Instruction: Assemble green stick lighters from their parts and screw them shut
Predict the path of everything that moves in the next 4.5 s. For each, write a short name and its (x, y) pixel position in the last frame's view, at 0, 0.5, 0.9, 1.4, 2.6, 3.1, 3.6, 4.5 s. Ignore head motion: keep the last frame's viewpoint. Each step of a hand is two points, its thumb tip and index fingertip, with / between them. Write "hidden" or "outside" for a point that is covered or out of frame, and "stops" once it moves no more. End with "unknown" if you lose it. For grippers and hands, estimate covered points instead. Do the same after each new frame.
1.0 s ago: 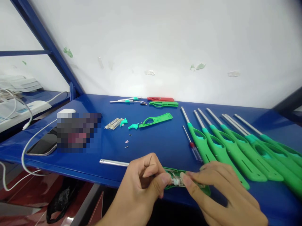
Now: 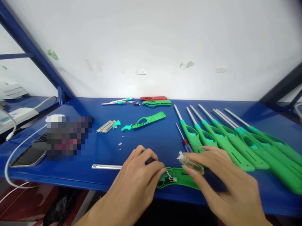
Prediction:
green stick lighter body with metal tube: (163, 178) (165, 179) (182, 177) (185, 177) (162, 176) stops
clear gas tank: (191, 163) (201, 157) (201, 158) (199, 158) (179, 165) stops
left hand: (160, 167)/(165, 175) (154, 170)/(166, 176) (155, 174)/(167, 178) (163, 180)/(166, 185) (160, 164)/(169, 163) (159, 166)/(168, 165) (160, 166)/(169, 165) (161, 164)/(166, 165)
right hand: (189, 165)/(186, 160) (193, 163)/(193, 160) (194, 161)/(193, 158) (197, 162)/(194, 164) (182, 166)/(178, 169) (182, 168)/(176, 170) (180, 169)/(174, 167) (182, 168)/(174, 160)

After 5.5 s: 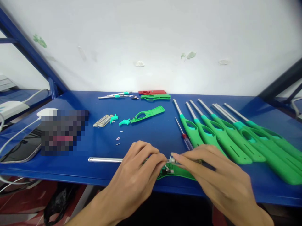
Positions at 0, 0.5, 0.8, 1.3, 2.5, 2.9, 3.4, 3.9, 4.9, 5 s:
green stick lighter body with metal tube: (163, 171) (162, 171) (162, 170) (162, 171) (164, 168) (165, 167) (165, 167) (165, 165) (158, 165) (157, 164)
left hand: (160, 161)/(168, 162) (160, 163)/(168, 163) (161, 161)/(167, 162) (162, 162)/(168, 164) (162, 168)/(167, 164) (161, 168)/(166, 164) (162, 168)/(165, 166) (163, 174)/(168, 164) stops
right hand: (192, 164)/(176, 157) (192, 163)/(175, 159) (194, 165)/(176, 160) (192, 164)/(175, 163) (188, 167)/(175, 159) (193, 169)/(174, 162) (196, 173)/(173, 162) (193, 165)/(173, 159) (170, 128)/(160, 119) (161, 122)/(152, 112)

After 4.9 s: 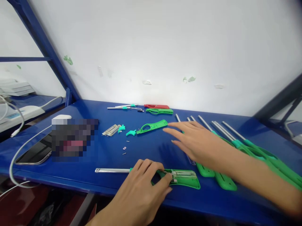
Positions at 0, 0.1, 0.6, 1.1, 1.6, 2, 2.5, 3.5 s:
green lighter cover shell: (153, 126) (153, 126) (162, 131) (180, 171) (173, 176) (173, 176) (172, 176) (173, 182)
left hand: (166, 185)/(172, 177) (166, 185)/(172, 177) (138, 161)/(154, 149) (127, 168)/(154, 159) (142, 169)/(155, 165) (142, 169)/(154, 166) (141, 170)/(152, 169) (134, 170)/(141, 168)
right hand: (174, 141)/(165, 132) (165, 134)/(158, 125) (171, 136)/(161, 128) (186, 179)/(173, 156) (181, 185)/(173, 168) (178, 184)/(170, 168) (177, 186)/(168, 168) (185, 190)/(174, 173)

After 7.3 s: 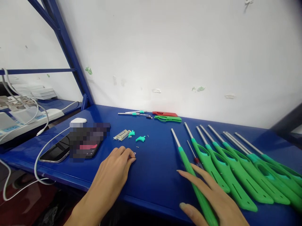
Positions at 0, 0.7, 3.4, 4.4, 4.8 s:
green stick lighter body with metal tube: (190, 169) (178, 163) stops
green lighter cover shell: (197, 186) (181, 178) (181, 178) (180, 174) (180, 173)
screwdriver with red and clear handle: (196, 160) (196, 160) (212, 155) (207, 169) (206, 171)
left hand: (131, 157)/(132, 161) (127, 165)/(132, 169) (180, 178)/(183, 182) (187, 196)/(190, 199) (189, 197)/(191, 201)
right hand: (179, 198)/(178, 169) (201, 163)/(207, 167) (227, 149)/(215, 135) (212, 167)/(199, 158) (210, 173)/(195, 162)

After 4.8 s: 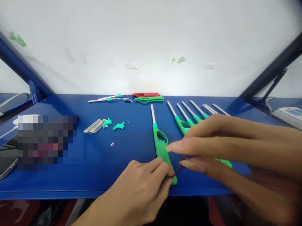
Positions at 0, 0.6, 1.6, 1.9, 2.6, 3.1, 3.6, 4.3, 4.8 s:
screwdriver with red and clear handle: (184, 163) (181, 162) (185, 167) (186, 168) (188, 171) stops
left hand: (170, 178)/(172, 181) (168, 177)/(171, 182) (171, 176)/(173, 178) (168, 176)/(173, 180) (167, 180)/(174, 180) (166, 179)/(174, 181) (168, 178)/(175, 181) (170, 178)/(171, 183) (163, 177)/(173, 181)
right hand: (190, 158)/(171, 149) (195, 158)/(169, 147) (188, 176)/(182, 162) (216, 163)/(176, 159) unknown

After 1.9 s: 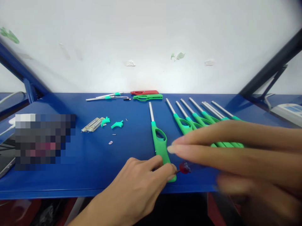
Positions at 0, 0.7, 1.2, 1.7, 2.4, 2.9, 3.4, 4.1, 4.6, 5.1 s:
green stick lighter body with metal tube: (160, 141) (160, 141) (160, 142) (160, 142) (160, 141) (160, 141) (159, 142) (160, 141) (170, 142) (171, 141)
green lighter cover shell: (162, 151) (162, 151) (162, 152) (162, 152) (163, 152) (162, 152) (162, 152) (162, 152) (169, 153) (170, 152)
screwdriver with red and clear handle: (184, 168) (186, 172) (186, 171) (186, 171) (185, 172) (187, 173) (188, 174) (186, 176) (186, 172) (165, 161)
left hand: (167, 174)/(172, 178) (165, 178)/(172, 178) (165, 177)/(173, 179) (167, 176)/(173, 179) (168, 176)/(170, 181) (162, 175)/(172, 179) (161, 175)/(172, 177) (162, 178)/(173, 178) (170, 178)/(173, 176) (171, 178)/(177, 160)

